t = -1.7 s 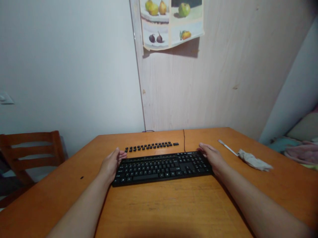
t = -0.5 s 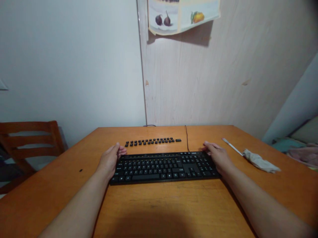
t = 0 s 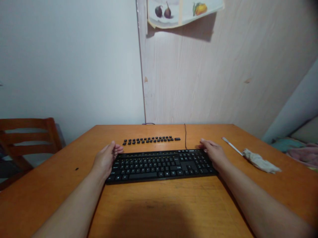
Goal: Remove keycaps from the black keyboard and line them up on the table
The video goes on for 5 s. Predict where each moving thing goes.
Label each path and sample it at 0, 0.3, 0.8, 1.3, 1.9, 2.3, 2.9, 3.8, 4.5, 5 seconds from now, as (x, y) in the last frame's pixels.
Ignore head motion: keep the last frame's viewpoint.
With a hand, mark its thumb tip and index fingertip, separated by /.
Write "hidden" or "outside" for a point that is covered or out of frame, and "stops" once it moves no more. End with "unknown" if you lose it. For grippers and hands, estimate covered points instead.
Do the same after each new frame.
wire keycap puller with black handle: hidden hidden (211, 147) (211, 147) (213, 145) (215, 144) (195, 139) (127, 149) (121, 150) (121, 153)
left hand: (115, 142)/(119, 147) (115, 143)/(118, 147) (114, 143)/(118, 148) (115, 143)/(119, 148) (113, 142)/(118, 147) (113, 141)/(119, 147) (107, 140)/(116, 146) (107, 139)/(118, 145) (108, 140)/(119, 145) (110, 140)/(120, 145)
right hand: (202, 140)/(200, 145) (202, 143)/(200, 147) (202, 144)/(200, 148) (202, 144)/(200, 147) (202, 142)/(200, 147) (207, 140)/(205, 142) (193, 136)/(196, 141) (113, 154)/(121, 160) (112, 158)/(118, 158) (114, 161)/(117, 162)

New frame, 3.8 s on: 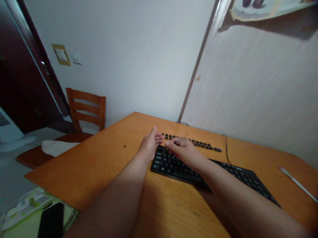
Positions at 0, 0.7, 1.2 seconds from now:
wire keycap puller with black handle: (178, 142) (168, 141) (167, 144)
right hand: (166, 143)/(168, 150) (160, 146)/(163, 148) (160, 149)/(161, 151)

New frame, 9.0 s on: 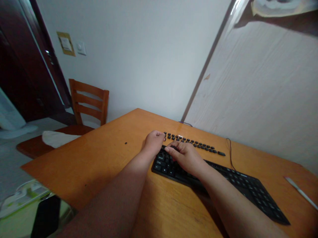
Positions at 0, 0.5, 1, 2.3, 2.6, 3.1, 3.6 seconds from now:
wire keycap puller with black handle: (173, 146) (173, 147) (178, 145) (175, 147) (177, 146) (190, 139) (189, 139)
black keycap: hidden hidden hidden hidden (167, 150) (176, 143) (176, 142)
right hand: (167, 149)/(167, 154) (167, 149)/(167, 154) (170, 144)/(173, 150) (168, 149)/(170, 154) (171, 148)/(172, 154) (182, 137)/(181, 145) (180, 137)/(179, 144)

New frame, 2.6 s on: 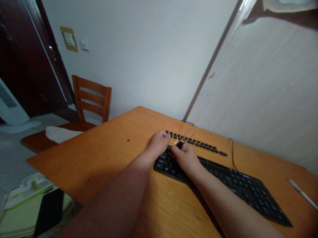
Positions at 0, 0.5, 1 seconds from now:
wire keycap puller with black handle: (179, 145) (192, 138) (191, 138)
black keycap: (169, 148) (179, 142) (179, 140)
left hand: (169, 137)/(168, 140) (175, 139)/(176, 137) (178, 141)/(178, 139)
right hand: (173, 146)/(174, 152) (184, 135)/(183, 143) (183, 135)/(182, 142)

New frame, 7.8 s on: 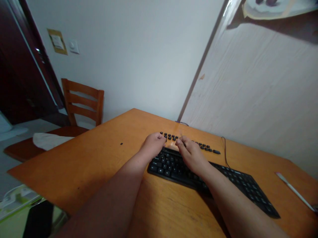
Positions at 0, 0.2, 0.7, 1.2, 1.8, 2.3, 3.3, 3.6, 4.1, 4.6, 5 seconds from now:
wire keycap puller with black handle: (182, 141) (176, 151) (173, 152) (180, 148) (181, 147) (183, 143) (174, 139) (174, 139) (173, 138) (173, 139) (178, 137)
black keycap: hidden hidden hidden (171, 148) (171, 144) (174, 143) (169, 141) stops
left hand: (164, 141)/(164, 144) (164, 141)/(164, 144) (162, 140)/(162, 142) (168, 139)/(167, 141) (172, 142)/(171, 140) (165, 135)/(164, 136) (158, 132)/(158, 135) stops
right hand: (178, 142)/(178, 149) (170, 154)/(173, 155) (168, 157)/(172, 157) (173, 150)/(175, 151) (173, 148)/(173, 145) (176, 145)/(176, 144) (171, 143)/(172, 143) (171, 143)/(172, 143) (172, 143)/(172, 144) (172, 143)/(171, 143) (174, 136)/(174, 139)

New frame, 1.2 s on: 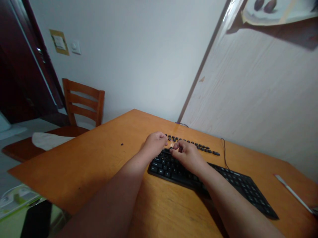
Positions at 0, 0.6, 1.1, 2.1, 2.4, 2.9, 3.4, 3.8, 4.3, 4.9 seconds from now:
wire keycap puller with black handle: (180, 149) (181, 148) (183, 144) (174, 140) (174, 140) (173, 139) (173, 140) (178, 138) (189, 137) (183, 147)
black keycap: (171, 149) (171, 146) (175, 144) (169, 142) stops
left hand: (168, 140)/(167, 142) (172, 143)/(171, 141) (165, 136)/(164, 137) (159, 133)/(159, 135) (159, 133)/(159, 136) (160, 133)/(159, 136) (160, 134)/(159, 137) (160, 134)/(160, 137) (161, 135)/(162, 138) (166, 138)/(165, 141)
right hand: (173, 151)/(175, 152) (173, 149)/(173, 146) (176, 146)/(176, 145) (171, 144)/(172, 144) (171, 144)/(172, 144) (172, 144)/(172, 145) (172, 144)/(171, 144) (174, 137)/(174, 140) (187, 131)/(182, 140) (177, 151)/(174, 154)

